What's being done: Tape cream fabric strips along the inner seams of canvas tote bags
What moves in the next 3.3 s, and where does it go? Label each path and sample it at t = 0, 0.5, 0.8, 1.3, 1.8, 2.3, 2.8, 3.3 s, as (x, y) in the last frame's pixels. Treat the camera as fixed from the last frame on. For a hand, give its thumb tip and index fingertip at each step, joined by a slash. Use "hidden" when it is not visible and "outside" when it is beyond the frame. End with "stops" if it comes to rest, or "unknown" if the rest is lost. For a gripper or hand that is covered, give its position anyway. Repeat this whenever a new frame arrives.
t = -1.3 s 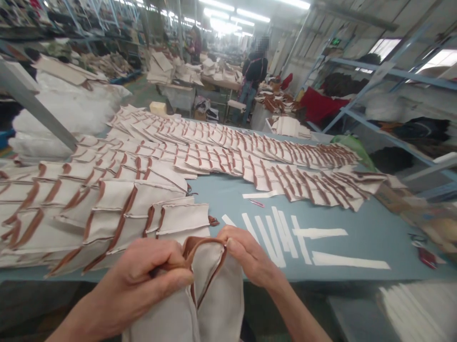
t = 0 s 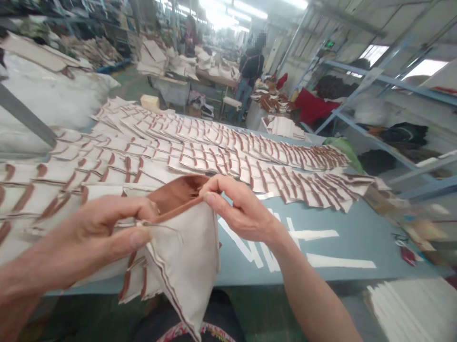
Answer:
cream canvas tote bag with brown lining: (182, 247) (185, 279) (178, 292) (176, 324) (168, 334) (175, 319) (181, 319) (191, 338)
left hand: (151, 228)/(143, 248) (177, 259)/(169, 277) (172, 278)/(164, 299) (180, 295)/(172, 317) (172, 301)/(162, 321) (173, 282)/(158, 309) (180, 276)/(157, 312) (192, 296)/(158, 337)
right hand: (205, 197)/(209, 210) (203, 221)/(205, 233) (185, 312)/(198, 270) (178, 314)/(200, 299) (173, 306)/(193, 307) (178, 283)/(191, 291) (184, 279)/(196, 291) (194, 277)/(201, 288)

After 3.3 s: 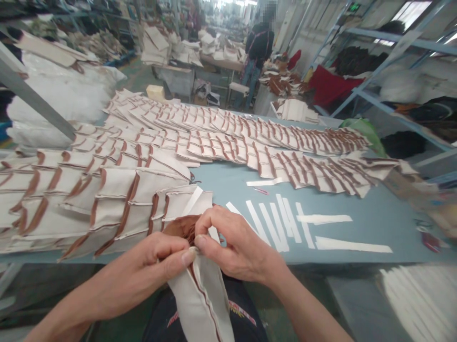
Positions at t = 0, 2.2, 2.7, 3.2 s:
cream canvas tote bag with brown lining: (199, 283) (225, 278) (235, 271) (241, 267)
right hand: (200, 237)/(207, 246) (254, 313)/(268, 293) unknown

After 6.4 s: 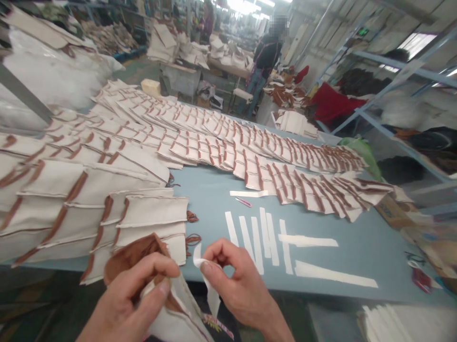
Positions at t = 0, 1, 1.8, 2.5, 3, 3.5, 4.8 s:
cream canvas tote bag with brown lining: (161, 280) (164, 290) (158, 283) (142, 311) (145, 283) (156, 281) (157, 274)
cream fabric strip: (209, 283) (190, 280) (182, 284) (188, 306) (198, 283) (196, 284) (196, 274)
left hand: (173, 276)/(171, 280) (176, 267)/(174, 280) (149, 262)/(178, 260) (127, 334)/outside (154, 271)/(151, 299) (173, 269)/(162, 312) (169, 263)/(171, 299)
right hand: (201, 268)/(206, 275) (188, 296)/(201, 297) (179, 277)/(190, 288) (187, 292)/(190, 310) (193, 276)/(201, 300) (185, 284)/(198, 304) (184, 271)/(196, 287)

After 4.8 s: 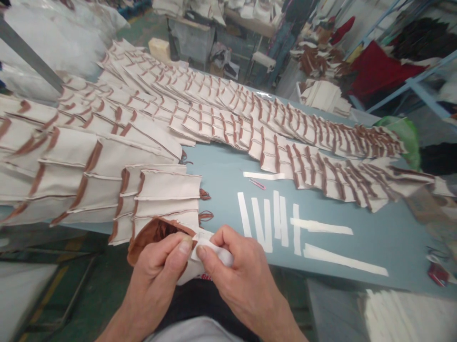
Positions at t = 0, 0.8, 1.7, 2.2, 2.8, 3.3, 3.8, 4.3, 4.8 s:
cream canvas tote bag with brown lining: (175, 247) (169, 238) (178, 243) (180, 243) (180, 242) stops
cream fabric strip: (214, 251) (213, 244) (197, 249) (203, 247) (191, 248) (193, 246) (198, 245) (204, 240) (204, 243)
left hand: (187, 238)/(189, 271) (188, 241)/(197, 255) (183, 228)/(178, 258) (188, 230)/(178, 258) (189, 230)/(183, 256) (192, 227)/(188, 251) (195, 225)/(188, 254) (189, 226)/(185, 250) (187, 228)/(180, 258)
right hand: (202, 247)/(214, 263) (196, 238)/(210, 252) (189, 239)/(198, 245) (194, 241)/(199, 248) (193, 245)/(195, 252) (199, 247)/(197, 255) (199, 241)/(202, 244) (195, 233)/(199, 242) (194, 235)/(201, 243)

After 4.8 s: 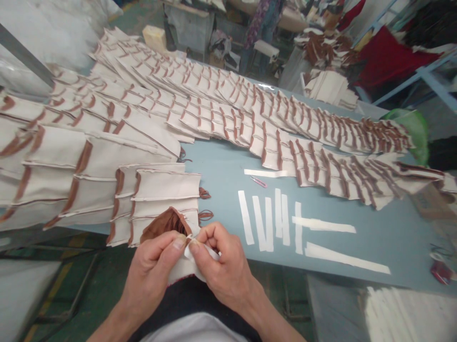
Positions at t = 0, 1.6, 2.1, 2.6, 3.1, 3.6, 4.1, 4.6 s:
cream canvas tote bag with brown lining: (176, 247) (180, 278) (185, 277) (179, 270) (202, 279) (197, 282) (187, 286) (182, 290)
cream fabric strip: (201, 251) (205, 302) (200, 291) (203, 306) (210, 319) (207, 309) (192, 311) (192, 322)
left hand: (183, 236)/(176, 267) (181, 284)/(182, 297) (176, 263)/(172, 280) (184, 260)/(172, 285) (196, 271)/(168, 291) (190, 258)/(185, 276) (176, 260)/(176, 277) (167, 275)/(187, 274)
right hand: (191, 243)/(198, 250) (179, 286)/(200, 276) (184, 246)/(203, 261) (164, 321)/(175, 246) (168, 325)/(224, 267) (201, 269)/(216, 267) (185, 272)/(193, 279) (189, 286)/(201, 285)

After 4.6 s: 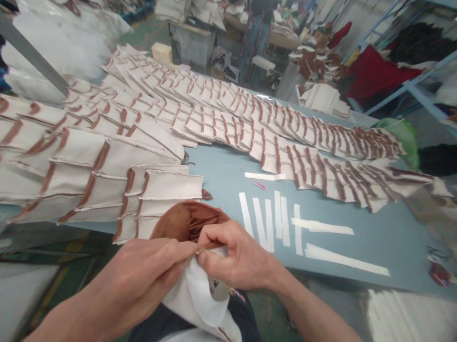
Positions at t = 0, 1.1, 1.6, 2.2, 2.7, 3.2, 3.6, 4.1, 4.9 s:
cream canvas tote bag with brown lining: (194, 268) (201, 284) (200, 281) (217, 283) (216, 248) (196, 282) (193, 287) (201, 284) (207, 272)
cream fabric strip: (204, 294) (205, 316) (218, 325) (215, 313) (217, 307) (214, 317) (195, 328) (204, 321) (210, 283)
left hand: (180, 257)/(198, 255) (180, 267)/(203, 262) (181, 278)/(190, 283) (216, 252)/(195, 261) (196, 244)/(191, 259) (192, 248)/(170, 274) (185, 275)/(161, 287) (191, 268)/(170, 294) (185, 240)/(175, 269)
right hand: (201, 264)/(212, 263) (197, 263)/(208, 277) (196, 301)/(217, 286) (209, 279)/(218, 276) (206, 271)/(224, 269) (185, 291)/(208, 274) (192, 280)/(208, 286) (200, 265)/(212, 280) (235, 295)/(218, 260)

